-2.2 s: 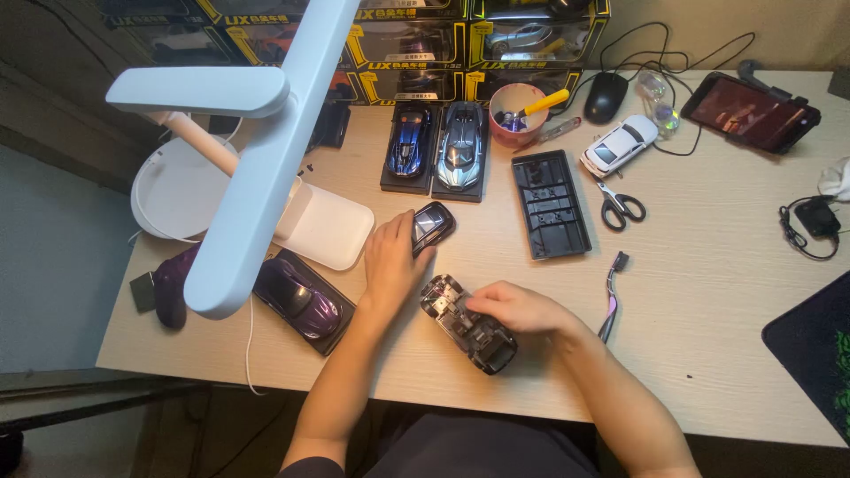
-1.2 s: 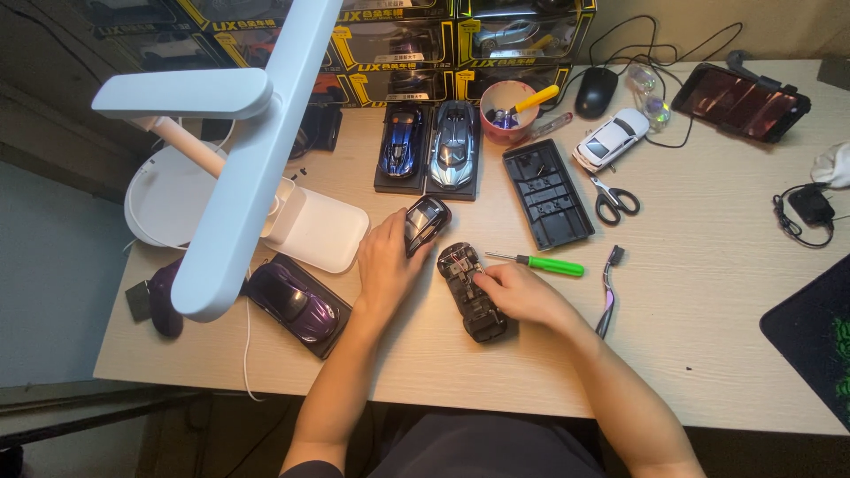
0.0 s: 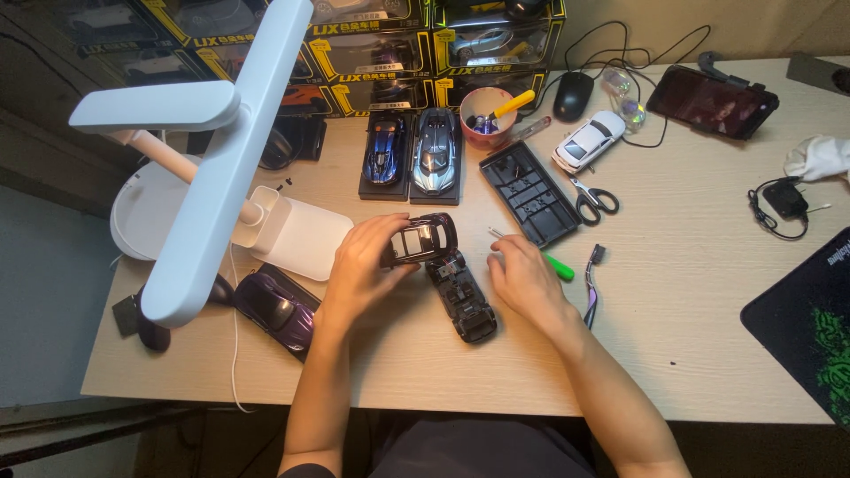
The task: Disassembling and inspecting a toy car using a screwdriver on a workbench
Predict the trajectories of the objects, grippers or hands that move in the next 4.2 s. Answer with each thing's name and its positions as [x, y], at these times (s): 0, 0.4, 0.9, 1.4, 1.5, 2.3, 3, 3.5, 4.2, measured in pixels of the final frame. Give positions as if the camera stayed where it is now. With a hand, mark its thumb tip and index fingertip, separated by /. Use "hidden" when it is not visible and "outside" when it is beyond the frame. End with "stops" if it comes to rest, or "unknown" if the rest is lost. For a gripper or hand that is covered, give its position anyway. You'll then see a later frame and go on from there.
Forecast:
black toy car body shell: [416, 240] [424, 242] [441, 272] [462, 298] stops
left hand: [410, 269]/[409, 224] [419, 271]/[419, 224] [417, 291]/[446, 256] [443, 297]/[473, 284] [443, 295]/[472, 285] [442, 292]/[471, 284] [435, 298]/[466, 280] [424, 287]/[458, 263] [413, 287]/[444, 264]
right hand: [491, 259]/[491, 250] [497, 253]/[498, 245] [485, 332]/[476, 261] [473, 343]/[486, 297] [474, 343]/[487, 301] [466, 342]/[484, 301] [463, 333]/[484, 290] stops

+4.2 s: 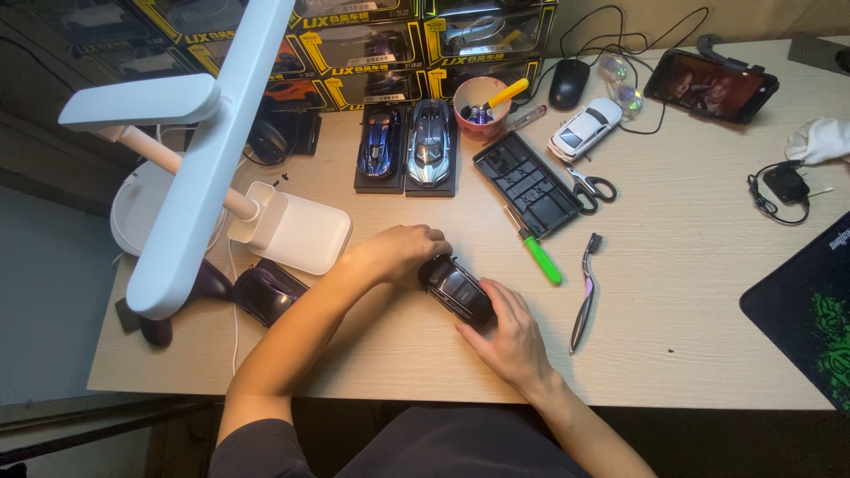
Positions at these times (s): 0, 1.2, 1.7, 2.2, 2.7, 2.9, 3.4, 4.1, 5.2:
black toy car body shell: [456, 288] [445, 281] [445, 283] [449, 285] [453, 291] [454, 291] [468, 281] [489, 217] [484, 211]
left hand: [410, 280]/[441, 257] [410, 291]/[435, 251] [410, 289]/[436, 251] [426, 302]/[457, 256] [430, 312]/[455, 269] [432, 314]/[454, 268] [447, 309]/[474, 239] [446, 220]/[464, 186] [437, 198]/[456, 193]
right hand: [460, 323]/[480, 281] [455, 314]/[472, 270] [459, 320]/[471, 272] [455, 321]/[470, 270] [458, 320]/[471, 272] [459, 320]/[472, 269] [463, 295]/[466, 267] [491, 245]/[511, 179] [509, 209]/[514, 188]

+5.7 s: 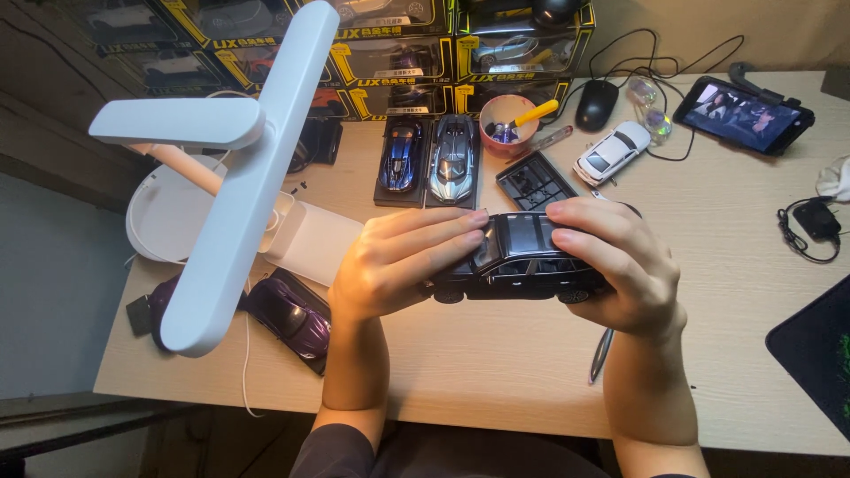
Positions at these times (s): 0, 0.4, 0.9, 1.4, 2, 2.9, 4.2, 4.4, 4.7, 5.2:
black toy car body shell: [515, 258] [527, 264] [526, 273] [524, 287] [535, 271] [500, 224] hidden hidden hidden hidden
black toy car chassis: [513, 292] [524, 302] [525, 311] [533, 330] [548, 313] [503, 217] [468, 278] stops
black rectangular plastic tray: [537, 187] [537, 187] [537, 187] [537, 187] [537, 187] [537, 187] [537, 187] [537, 187] [537, 187] [534, 206]
left hand: [464, 251]/[482, 240] [471, 261]/[491, 249] [468, 274]/[487, 266] [472, 280]/[475, 263] [497, 290]/[478, 262] [454, 203]/[506, 160] [466, 278]/[489, 249] [467, 280]/[490, 244] [463, 270]/[495, 253] [433, 237]/[492, 243]
right hand: [552, 245]/[548, 234] [552, 249]/[559, 231] [561, 254]/[560, 243] [563, 272]/[574, 246] [567, 231]/[594, 212] [526, 233]/[532, 253] [599, 246]/[606, 242] [602, 236]/[599, 228] [569, 226]/[566, 225] [555, 237]/[553, 233]

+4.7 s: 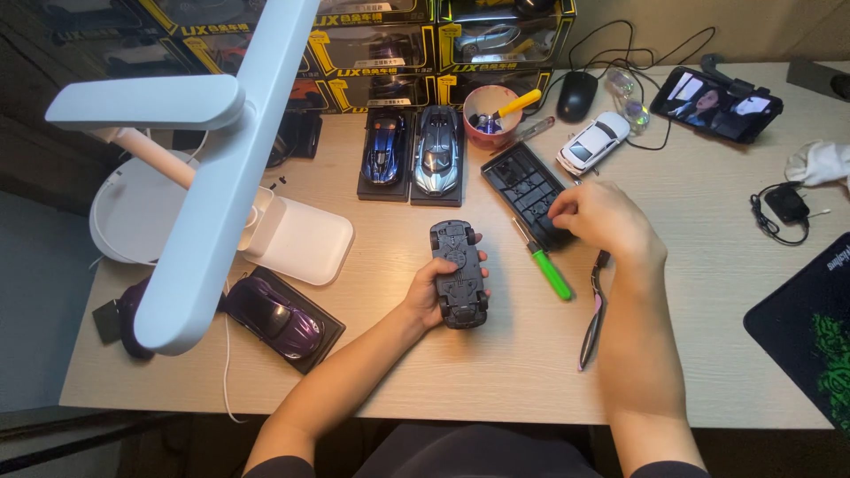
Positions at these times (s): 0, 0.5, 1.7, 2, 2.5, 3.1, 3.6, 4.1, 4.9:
left hand: [453, 266]/[484, 247] [421, 233]/[481, 237] [450, 257]/[481, 240] [446, 253]/[483, 242] [446, 249]/[483, 247] stops
right hand: [557, 218]/[553, 217] [543, 229]/[541, 225] [587, 232]/[578, 232] [550, 231]/[542, 231] [546, 235]/[541, 237] [553, 232]/[552, 243] [559, 231]/[558, 234] [551, 230]/[553, 238] [549, 234]/[551, 241]

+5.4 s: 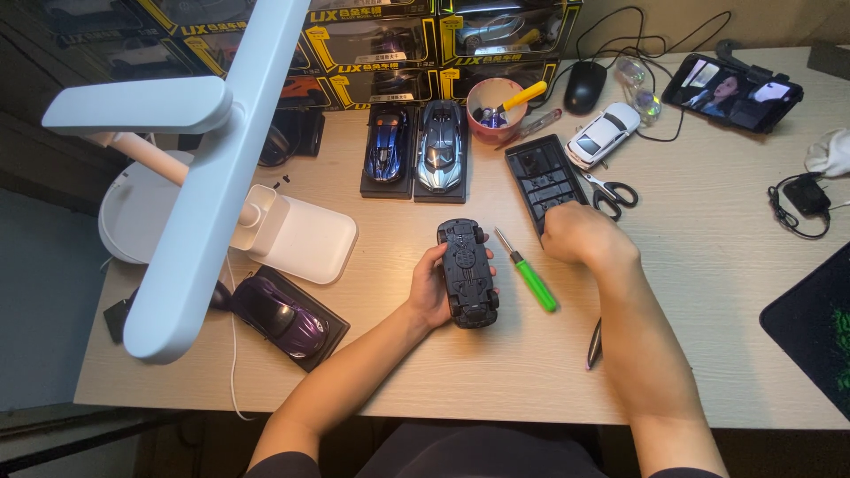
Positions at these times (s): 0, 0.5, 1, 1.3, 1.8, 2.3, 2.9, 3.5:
left hand: [445, 242]/[485, 241] [446, 241]/[485, 241] [445, 241]/[488, 235] [445, 240]/[489, 235] [445, 240]/[489, 235] [448, 243]/[489, 238] [464, 270]/[492, 251] [451, 238]/[497, 247]
right hand: [550, 233]/[560, 244] [547, 230]/[559, 249] [550, 230]/[565, 243] [550, 234]/[564, 251] [547, 236]/[561, 246] [554, 226]/[560, 237] [485, 234]/[477, 230] [476, 228]/[476, 228]

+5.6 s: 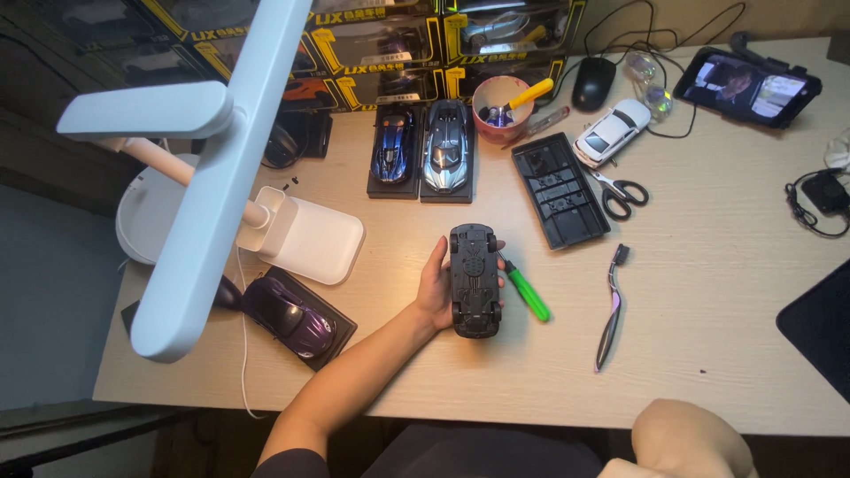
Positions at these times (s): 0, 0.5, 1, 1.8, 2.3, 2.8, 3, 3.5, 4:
green-handled screwdriver: [521, 284] [521, 284] [521, 284] [521, 284] [515, 279] [550, 203] [539, 193] [515, 206] [511, 209]

